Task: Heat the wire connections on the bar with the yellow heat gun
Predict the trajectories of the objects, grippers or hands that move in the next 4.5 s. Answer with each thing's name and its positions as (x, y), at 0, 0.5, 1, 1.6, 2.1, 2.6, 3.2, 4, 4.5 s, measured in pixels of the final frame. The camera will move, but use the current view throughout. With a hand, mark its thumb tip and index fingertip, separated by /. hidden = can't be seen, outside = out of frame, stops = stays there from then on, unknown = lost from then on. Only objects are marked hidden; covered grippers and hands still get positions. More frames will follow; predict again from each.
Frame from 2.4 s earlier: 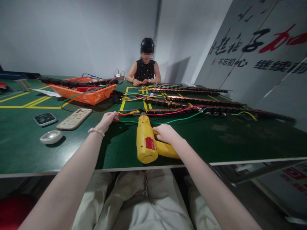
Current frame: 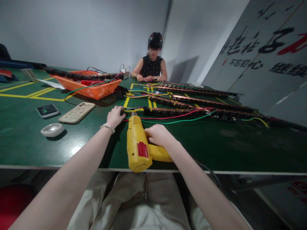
yellow heat gun: (141, 145) (141, 145) (125, 138) (132, 136) (148, 132) (146, 136) (123, 137) (142, 134) (147, 132)
left hand: (125, 114)/(124, 109) (123, 110)/(120, 111) (117, 107)/(119, 110) (117, 106)/(120, 108) (116, 106)/(119, 110) (117, 106)/(119, 113) (118, 105)/(118, 112) stops
right hand: (149, 137)/(147, 135) (149, 136)/(148, 135) (135, 130)/(134, 129) (140, 131)/(139, 129) (155, 128)/(155, 127) (153, 130)/(151, 129) (132, 130)/(131, 128) (150, 130)/(149, 129) (156, 128)/(155, 126)

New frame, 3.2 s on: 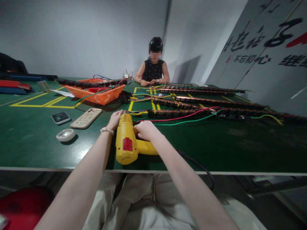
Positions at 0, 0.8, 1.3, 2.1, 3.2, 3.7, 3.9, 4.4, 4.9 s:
yellow heat gun: (129, 140) (147, 136) (152, 134) (127, 142) (152, 135) (153, 136) (148, 140) (129, 142) (132, 142)
right hand: (137, 133)/(137, 131) (155, 132)/(154, 131) (161, 130)/(160, 128) (138, 134)/(137, 132) (160, 131)/(159, 130) (160, 132)/(159, 131) (155, 134)/(154, 132) (138, 134)/(138, 132) (142, 135)/(141, 134)

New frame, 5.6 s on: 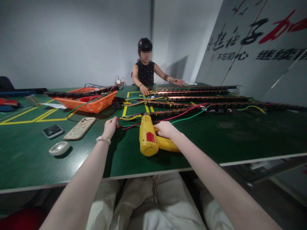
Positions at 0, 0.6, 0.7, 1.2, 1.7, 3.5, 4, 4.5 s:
yellow heat gun: (151, 136) (147, 142) (143, 143) (128, 147) (134, 145) (145, 140) stops
smartphone in beige case: (80, 128) (80, 128) (80, 128) (80, 128) (80, 128) (83, 126) (77, 107) (100, 161)
left hand: (116, 117)/(117, 124) (116, 117)/(117, 124) (116, 117)/(117, 124) (116, 117)/(117, 124) (116, 117)/(117, 125) (91, 128)/(76, 129) (70, 104)/(80, 109) (86, 157)/(103, 140)
right hand: (156, 132)/(156, 131) (153, 136)/(151, 135) (150, 137)/(148, 135) (136, 138)/(136, 137) (141, 138)/(141, 137) (152, 136)/(153, 133) (152, 117)/(152, 112) (123, 144)/(118, 127)

